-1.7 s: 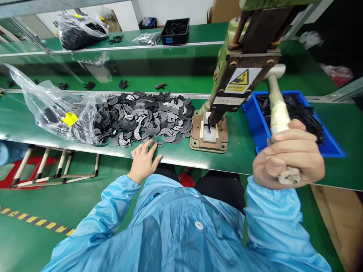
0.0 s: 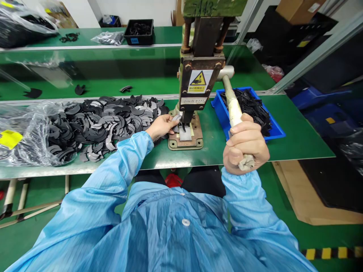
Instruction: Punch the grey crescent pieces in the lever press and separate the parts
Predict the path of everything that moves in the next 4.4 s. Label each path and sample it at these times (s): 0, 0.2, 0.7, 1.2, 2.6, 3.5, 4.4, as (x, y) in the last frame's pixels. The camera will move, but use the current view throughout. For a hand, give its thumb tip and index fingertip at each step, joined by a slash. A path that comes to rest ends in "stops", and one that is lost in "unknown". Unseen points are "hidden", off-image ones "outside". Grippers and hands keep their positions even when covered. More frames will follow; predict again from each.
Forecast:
tape-wrapped press lever: (235, 112) (235, 111) (234, 111) (234, 112) (339, 28) stops
grey crescent piece: (184, 127) (184, 127) (184, 127) (184, 127) (177, 158) (185, 163) (162, 88)
grey crescent piece: (176, 119) (176, 118) (177, 119) (176, 120) (175, 154) (185, 151) (159, 86)
black plastic clip: hidden hidden hidden hidden (180, 161) (191, 158) (164, 85)
left hand: (181, 121)/(174, 123) (181, 121)/(174, 123) (182, 123)/(177, 124) (182, 122)/(176, 123) (176, 149)/(169, 151) (187, 152)/(184, 148) (155, 83)/(154, 82)
right hand: (232, 149)/(232, 151) (233, 150)/(233, 151) (233, 149)/(233, 151) (232, 150)/(233, 151) (181, 156)/(181, 153) (191, 156)/(191, 151) (214, 144)/(211, 143)

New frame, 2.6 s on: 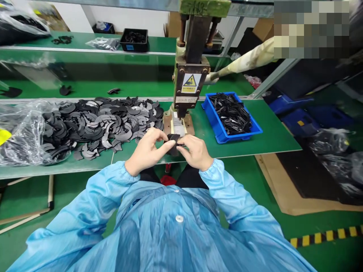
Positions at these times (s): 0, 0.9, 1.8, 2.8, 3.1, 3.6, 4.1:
grey crescent piece: (174, 149) (180, 151) (139, 89) stops
grey crescent piece: (174, 139) (180, 139) (137, 88) stops
black plastic clip: (179, 144) (185, 144) (142, 87) stops
black plastic clip: hidden hidden hidden hidden (242, 121) (224, 125) (180, 155)
left hand: (172, 141)/(166, 143) (183, 143)/(180, 142) (152, 85)/(150, 84) (168, 151)/(164, 157) (169, 151)/(164, 158) (169, 150)/(167, 153) (180, 159)/(183, 154)
right hand: (177, 148)/(177, 146) (186, 148)/(186, 144) (205, 140)/(202, 139) (241, 116)/(246, 112) (236, 123)/(241, 119) (227, 130)/(224, 122) (186, 159)/(182, 153)

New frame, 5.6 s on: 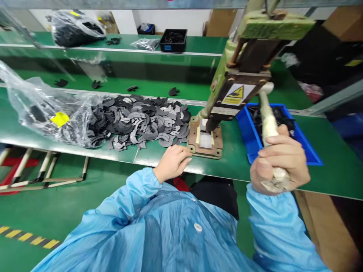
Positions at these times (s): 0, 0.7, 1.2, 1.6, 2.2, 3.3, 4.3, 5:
tape-wrapped press lever: (269, 127) (269, 127) (269, 128) (270, 128) (274, 129) (277, 132) (271, 129) (270, 129)
grey crescent piece: hidden (167, 138) (164, 157) (161, 167) (194, 137) (202, 136) (206, 135) (206, 135)
left hand: (190, 159)/(192, 155) (167, 147)/(166, 140) (164, 162)/(164, 154) (157, 169)/(165, 163) (196, 132)/(195, 129) (205, 132)/(201, 133) (159, 147)/(160, 141) (164, 138)/(161, 137)

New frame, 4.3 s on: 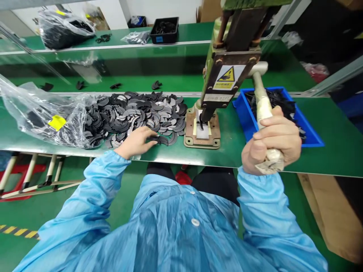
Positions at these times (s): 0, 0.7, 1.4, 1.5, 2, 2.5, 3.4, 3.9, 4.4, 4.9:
tape-wrapped press lever: (264, 110) (263, 110) (266, 110) (264, 110) (265, 112) (264, 111) (264, 110) (265, 110) outside outside
grey crescent piece: (201, 125) (201, 125) (201, 125) (201, 125) (201, 125) (201, 125) (201, 125) (201, 125) (202, 125) (200, 151)
grey crescent piece: hidden (160, 129) (148, 118) (155, 121) (191, 119) (195, 115) (195, 118) (194, 119) (193, 118) (191, 138)
left hand: (156, 141)/(157, 135) (161, 132)/(158, 132) (153, 121)/(147, 118) (161, 123)/(156, 122) (197, 125)/(193, 121) (198, 120)/(192, 123) (200, 122)/(192, 123) (201, 123)/(194, 124) (200, 121)/(195, 124) (198, 144)/(188, 148)
right hand: (256, 145)/(257, 144) (254, 145)/(257, 144) (254, 145)/(257, 144) (254, 145)/(257, 144) (253, 145)/(256, 145) (254, 145)/(258, 145) (258, 145)/(258, 147) (258, 145)/(258, 146) (353, 61)/outside (194, 147)/(194, 138)

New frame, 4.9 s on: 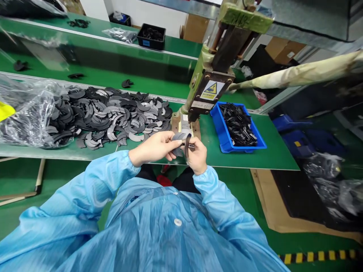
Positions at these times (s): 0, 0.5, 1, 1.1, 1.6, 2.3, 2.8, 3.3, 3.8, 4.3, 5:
black plastic clip: (187, 146) (191, 149) (191, 153) (191, 153) (168, 100) (169, 83) stops
grey crescent piece: (187, 149) (185, 148) (181, 155) (181, 154) (168, 109) (168, 87) stops
grey crescent piece: (179, 138) (182, 144) (191, 146) (191, 145) (165, 98) (166, 85) stops
black plastic clip: hidden hidden hidden hidden hidden hidden hidden hidden (249, 139) (248, 138) (192, 158)
left hand: (187, 142)/(177, 146) (190, 145)/(177, 148) (184, 146)/(174, 148) (185, 145)/(175, 145) (167, 102)/(160, 104) (149, 76)/(148, 75) (130, 158)/(126, 145) (158, 153)/(159, 138) (152, 151)/(152, 138) (157, 151)/(157, 142) (184, 162)/(186, 159)
right hand: (181, 146)/(180, 138) (184, 150)/(183, 147) (183, 154)/(183, 154) (183, 155)/(183, 154) (209, 144)/(209, 139) (211, 142)/(208, 141) (208, 142)/(206, 139) (234, 143)/(231, 141) (246, 137)/(248, 137) (246, 136)/(242, 134) (187, 163)/(186, 157)

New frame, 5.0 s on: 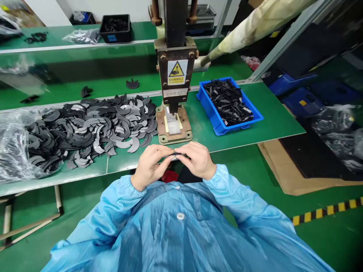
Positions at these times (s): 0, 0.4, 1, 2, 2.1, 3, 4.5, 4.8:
tape-wrapped press lever: (252, 30) (252, 30) (214, 96) (216, 98) stops
black plastic clip: (175, 153) (167, 119) (172, 119) stops
grey crescent piece: hidden hidden hidden (125, 147) (126, 148) (158, 127) (167, 120) (168, 121)
left hand: (172, 159)/(173, 155) (164, 121)/(166, 120) (167, 122)/(170, 121) (131, 146)/(127, 149) (132, 147)/(129, 147) (161, 123)/(155, 127) (172, 118)/(167, 117) (172, 119)/(169, 118)
right hand: (176, 159)/(173, 152) (265, 65)/(279, 19) (209, 127)/(216, 131) stops

